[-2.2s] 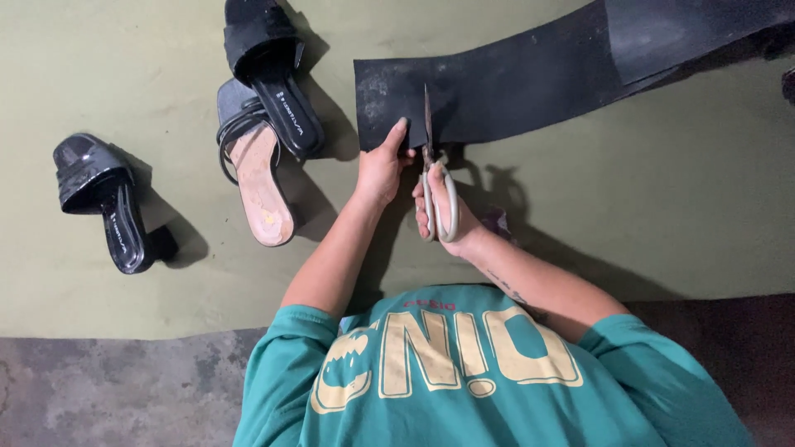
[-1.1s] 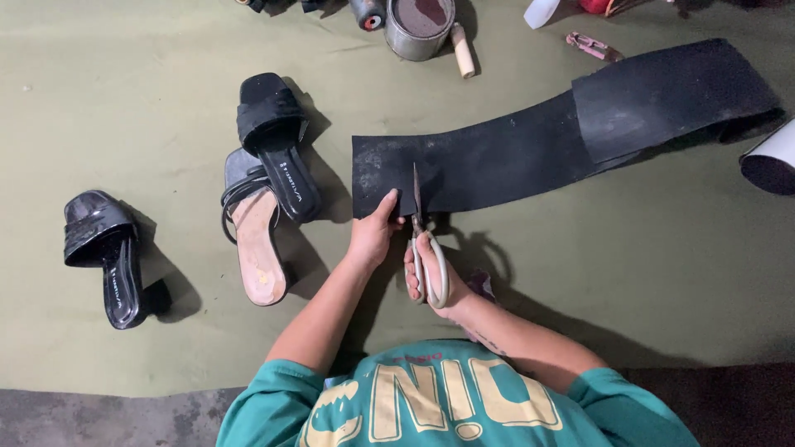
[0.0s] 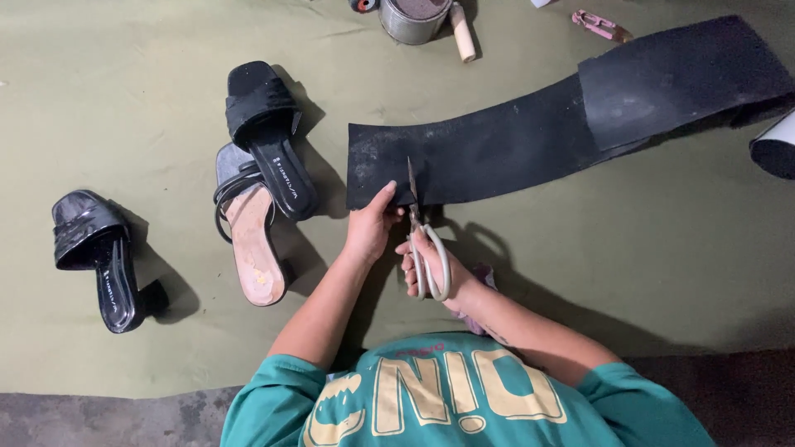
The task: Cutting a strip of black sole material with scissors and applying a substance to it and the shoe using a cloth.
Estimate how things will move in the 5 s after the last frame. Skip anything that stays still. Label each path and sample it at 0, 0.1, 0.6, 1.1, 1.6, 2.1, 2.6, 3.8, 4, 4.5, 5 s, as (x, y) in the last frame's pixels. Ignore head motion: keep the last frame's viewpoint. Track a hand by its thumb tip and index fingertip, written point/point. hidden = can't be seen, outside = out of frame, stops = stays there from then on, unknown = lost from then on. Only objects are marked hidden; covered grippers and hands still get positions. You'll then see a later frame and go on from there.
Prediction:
left hand: (394, 182)/(393, 184) (393, 185)/(393, 187) (392, 185)/(392, 187) (388, 182)/(388, 187) (391, 183)/(407, 198) (397, 185)/(406, 205) (398, 186)/(401, 196) (398, 187)/(397, 196) (397, 185)/(397, 195) (397, 185)/(406, 205) (399, 187)/(400, 194)
right hand: (417, 228)/(401, 252) (412, 234)/(399, 252) (432, 230)/(399, 246) (426, 223)/(394, 241) (429, 221)/(400, 238) (430, 218)/(401, 236) (426, 221)/(407, 247) (420, 223)/(405, 252) (422, 221)/(402, 250) (426, 205)/(398, 236) (422, 205)/(403, 241)

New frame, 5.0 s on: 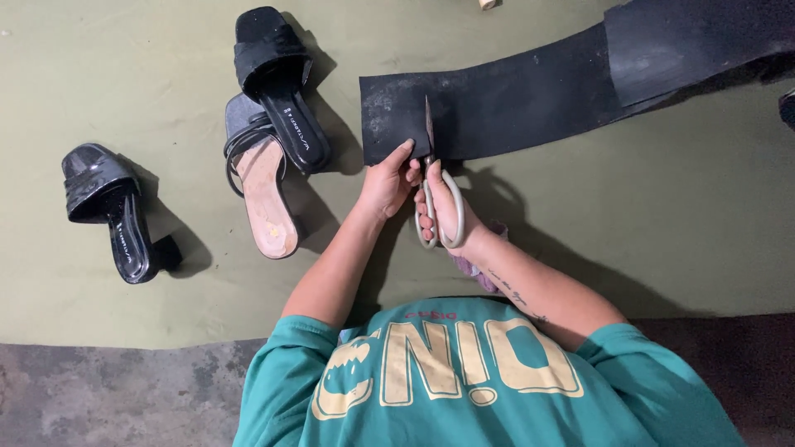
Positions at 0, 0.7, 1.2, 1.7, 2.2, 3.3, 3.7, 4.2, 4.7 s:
left hand: (411, 145)/(412, 152) (413, 146)/(414, 154) (412, 140)/(418, 164) (407, 139)/(401, 170) (410, 140)/(409, 176) (404, 116)/(396, 111) stops
right hand: (436, 159)/(415, 198) (434, 163)/(417, 200) (437, 160)/(410, 199) (439, 158)/(409, 196) (443, 155)/(411, 193) (454, 163)/(416, 191) (450, 162)/(420, 199) (442, 164)/(425, 202) (447, 158)/(417, 193)

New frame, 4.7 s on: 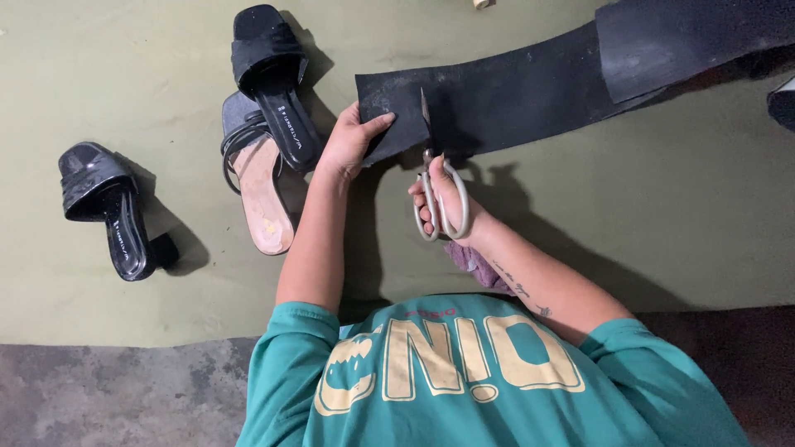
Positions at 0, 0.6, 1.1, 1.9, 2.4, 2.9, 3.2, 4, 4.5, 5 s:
large scissors with pale handles: (431, 165) (433, 163) (434, 163) (430, 158) (429, 156) (426, 149) (427, 150) (427, 152) (426, 140) (426, 144)
right hand: (441, 155)/(412, 191) (438, 150)/(420, 192) (436, 150)/(424, 194) (435, 146)/(417, 190) (433, 145)/(411, 188) (437, 132)/(406, 176) (432, 135)/(410, 179) (431, 137)/(406, 180) (435, 117)/(399, 167) (436, 124)/(407, 175)

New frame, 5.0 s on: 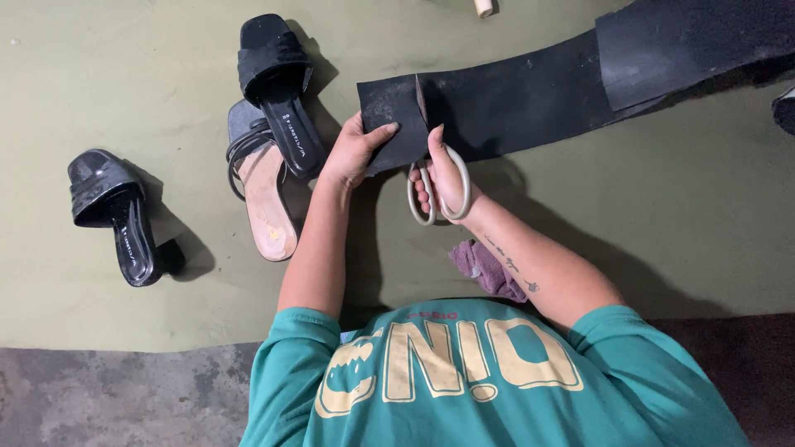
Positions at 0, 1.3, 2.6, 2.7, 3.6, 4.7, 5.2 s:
large scissors with pale handles: (430, 149) (429, 143) (431, 138) (431, 138) (440, 137) (553, 188) (553, 188)
long black sole material strip: (576, 83) (576, 82) (576, 81) (577, 81) (606, 76) stops
small black square of sole material: hidden hidden hidden hidden (392, 124) (392, 107) (370, 87)
purple cloth: (483, 269) (483, 269) (483, 269) (483, 269) (483, 269) (502, 264) (421, 139)
left hand: (404, 121)/(392, 117) (402, 122)/(392, 118) (402, 125)/(392, 120) (402, 125)/(392, 121) (401, 125)/(391, 120) (350, 88)/(378, 86) (337, 59)/(373, 45)
right hand: (440, 130)/(410, 180) (439, 121)/(411, 172) (441, 118)/(415, 169) (437, 117)/(418, 169) (444, 123)/(430, 171) (500, 267)/(493, 261) (443, 132)/(417, 107)

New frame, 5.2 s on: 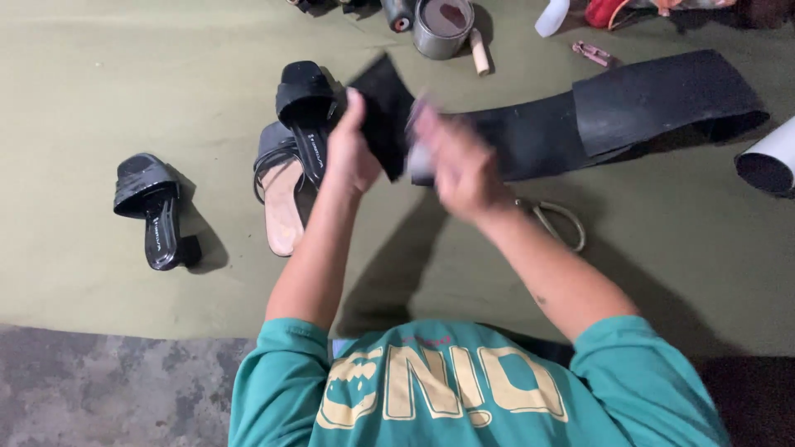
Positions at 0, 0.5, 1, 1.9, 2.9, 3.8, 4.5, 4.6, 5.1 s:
small black square of sole material: (385, 114) (411, 112) (403, 145) (365, 217) (510, 107) (391, 195) (425, 163) stops
purple cloth: (420, 137) (447, 83) (456, 145) (351, 172) (641, 27) (459, 214) (514, 133) stops
left hand: (361, 88)/(391, 83) (393, 81)/(417, 85) (380, 131)/(388, 134) (368, 163)/(382, 153) (497, 46)/(544, 20) (379, 151)/(399, 137) (418, 122)/(440, 113) (413, 124)/(434, 113) (419, 129)/(438, 120)
right hand: (441, 149)/(421, 125) (440, 94)/(434, 56) (469, 130)/(467, 114) (363, 189)/(378, 157) (578, 52)/(595, 10) (440, 225)/(462, 187) (408, 208)/(419, 151) (418, 208)/(422, 151) (409, 177)/(426, 133)

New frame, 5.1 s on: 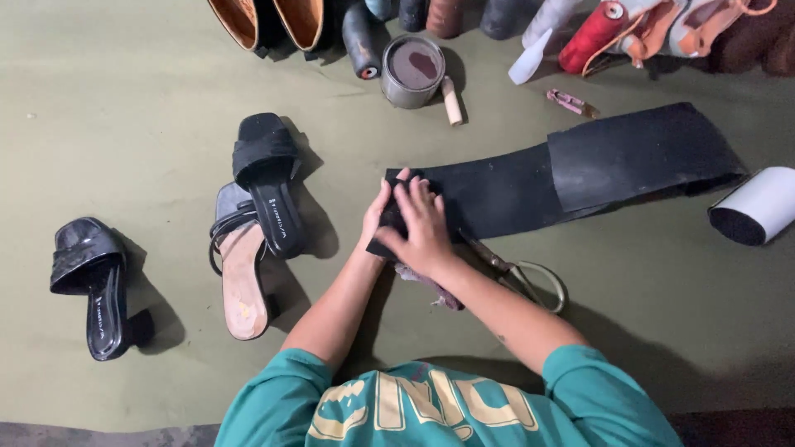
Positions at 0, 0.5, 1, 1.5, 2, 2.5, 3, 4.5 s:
small black square of sole material: (395, 217) (394, 219) (380, 230) (372, 176) (410, 196) (400, 196) (411, 219) (341, 137)
purple cloth: (432, 288) (432, 288) (432, 288) (447, 229) (391, 191) hidden hidden (376, 283)
left hand: (387, 182)/(407, 170) (379, 182)/(401, 170) (358, 184)/(395, 184) (338, 144)/(356, 129) (383, 166)/(414, 155) (385, 166)/(401, 146) (405, 184)/(431, 176) (281, 126)/(322, 99)
right hand: (376, 239)/(392, 193) (367, 272)/(376, 227) (383, 290)/(390, 262) (468, 209)/(469, 201) (458, 123)/(452, 125) (458, 180)/(456, 181) (407, 176)/(402, 146) (398, 237)/(389, 215)

